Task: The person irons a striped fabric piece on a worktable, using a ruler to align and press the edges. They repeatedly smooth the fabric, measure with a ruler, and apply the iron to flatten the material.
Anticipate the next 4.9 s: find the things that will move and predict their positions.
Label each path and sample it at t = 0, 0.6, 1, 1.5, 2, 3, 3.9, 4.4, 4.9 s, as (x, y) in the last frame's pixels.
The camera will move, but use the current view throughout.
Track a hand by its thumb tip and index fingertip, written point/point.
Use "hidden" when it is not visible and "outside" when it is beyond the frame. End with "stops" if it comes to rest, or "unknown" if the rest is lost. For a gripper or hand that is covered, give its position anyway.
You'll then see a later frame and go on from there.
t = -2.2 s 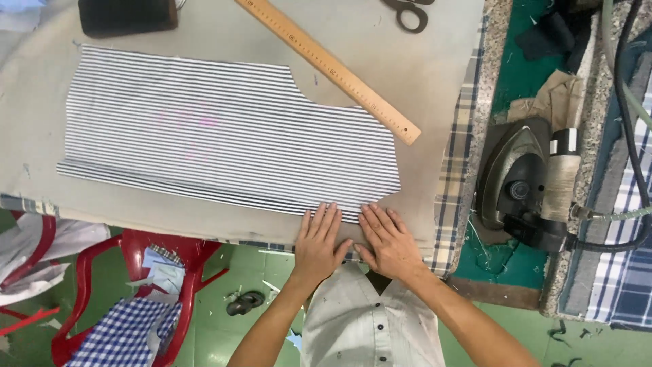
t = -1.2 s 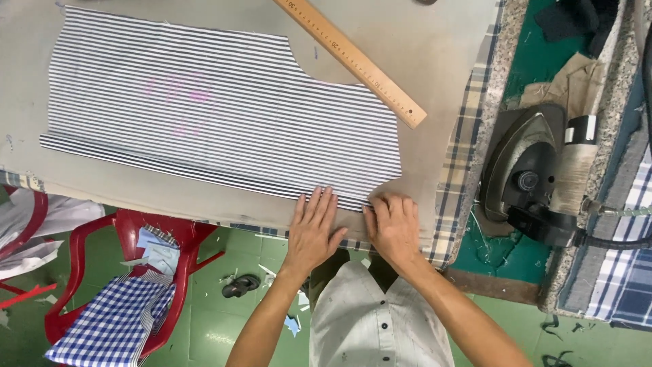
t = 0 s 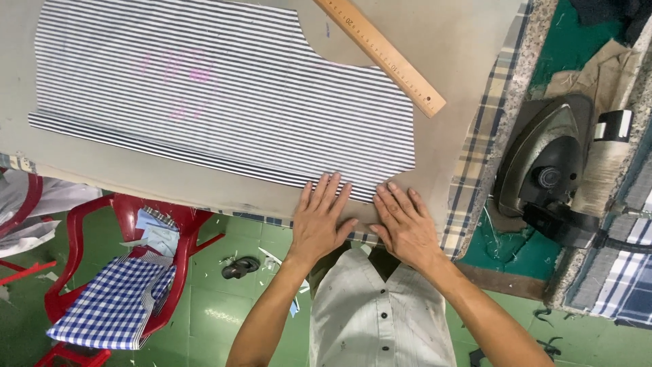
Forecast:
left hand: (359, 220)/(352, 184) (358, 220)/(352, 185) (358, 220)/(351, 187) (357, 221)/(350, 189) (357, 220)/(350, 189) (348, 218)/(352, 192) (346, 192)/(340, 199) (346, 195)/(341, 198) (353, 224)/(339, 189)
right hand: (368, 226)/(371, 196) (372, 226)/(374, 198) (372, 226)/(374, 198) (371, 228)/(374, 200) (372, 227)/(374, 200) (359, 222)/(358, 200) (363, 196)/(365, 195) (363, 197)/(365, 195) (359, 224)/(364, 198)

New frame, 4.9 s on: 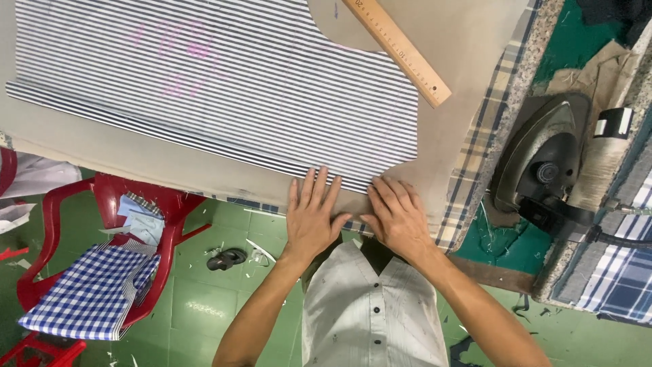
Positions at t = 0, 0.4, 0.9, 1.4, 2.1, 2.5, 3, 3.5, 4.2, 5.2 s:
wooden ruler: (395, 46) (395, 46) (395, 46) (395, 46) (395, 46) outside (308, 139) (287, 278) (295, 279) (296, 280)
left hand: (353, 214)/(340, 178) (355, 216)/(343, 179) (361, 217)/(351, 179) (360, 213)/(352, 179) (341, 172)/(337, 140) (378, 46)/(388, 22) (375, 135)/(412, 126) (317, 242)/(307, 224) (321, 245)/(311, 226) (322, 248)/(311, 229)
right hand: (359, 214)/(366, 188) (361, 227)/(368, 192) (360, 225)/(368, 191) (361, 223)/(368, 190) (344, 230)/(351, 191) (346, 226)/(351, 191) stops

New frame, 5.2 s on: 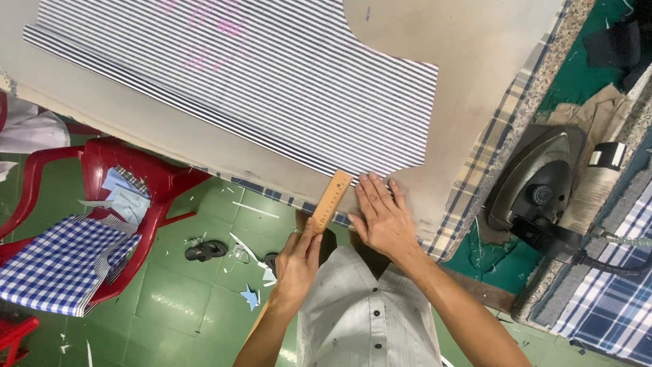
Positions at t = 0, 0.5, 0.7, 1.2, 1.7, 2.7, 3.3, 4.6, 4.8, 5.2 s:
wooden ruler: (290, 267) (290, 267) (291, 267) (287, 268) (320, 57) (402, 14) stops
steam iron: (544, 194) (544, 194) (544, 194) (544, 194) (544, 194) (544, 194) (552, 194) (418, 213) (416, 213) (405, 211)
left hand: (318, 240)/(310, 220) (319, 241)/(311, 219) (319, 241)/(311, 220) (316, 239)/(309, 219) (396, 97)/(420, 84) (350, 208)/(349, 172) (350, 205)/(351, 171) (315, 176)/(303, 140) (312, 179)/(302, 142) (318, 189)/(311, 151)
right hand: (347, 216)/(356, 183) (347, 215)/(357, 183) (347, 215)/(357, 183) (347, 214)/(356, 183) (349, 216)/(357, 185) (349, 215)/(356, 184) (575, 182)/(588, 181) (393, 224)/(417, 196) (391, 226)/(415, 195) (378, 225)/(403, 192)

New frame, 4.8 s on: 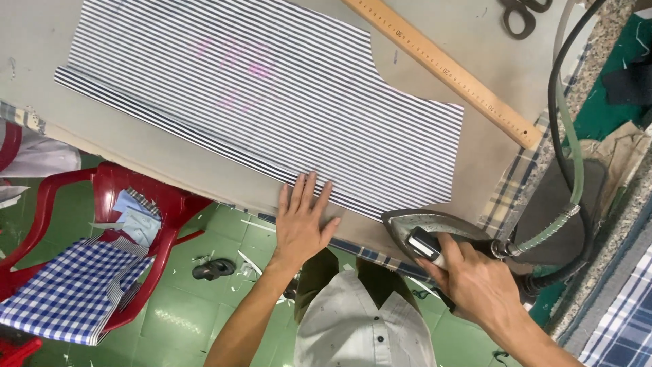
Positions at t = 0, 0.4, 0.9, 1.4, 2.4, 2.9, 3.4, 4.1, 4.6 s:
steam iron: (444, 250) (434, 248) (417, 246) (393, 236) (391, 234) (364, 217) (359, 218) (348, 209) (331, 199)
left hand: (341, 217)/(331, 181) (346, 226)/(339, 188) (345, 223)/(339, 187) (261, 170)/(248, 138) (315, 217)/(308, 180) (288, 198)/(278, 163) (277, 191)/(267, 154) (276, 191)/(267, 154) (239, 176)/(227, 140)
right hand: (423, 265)/(446, 234) (410, 265)/(434, 232) (390, 260)/(417, 231) (364, 242)/(392, 221) (368, 251)/(386, 211) (336, 226)/(362, 201) (336, 232)/(354, 196) (320, 224)/(344, 193) (304, 211)/(329, 186)

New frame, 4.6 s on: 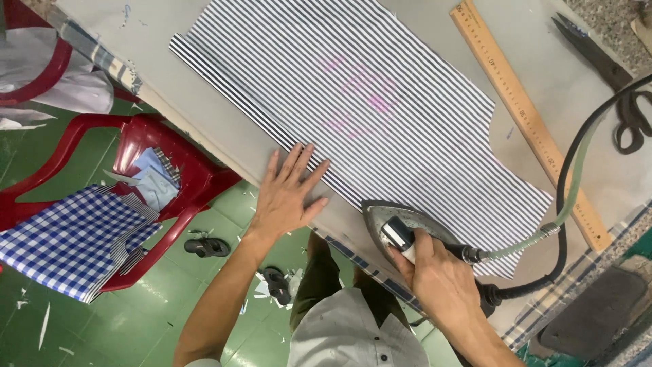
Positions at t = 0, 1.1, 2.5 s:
steam iron: (416, 249) (387, 220) (365, 211)
left hand: (330, 199)/(329, 160) (327, 197)/(327, 158) (244, 167)/(239, 151)
right hand: (392, 255)/(420, 237) (361, 225)/(391, 210) (350, 242)/(368, 199)

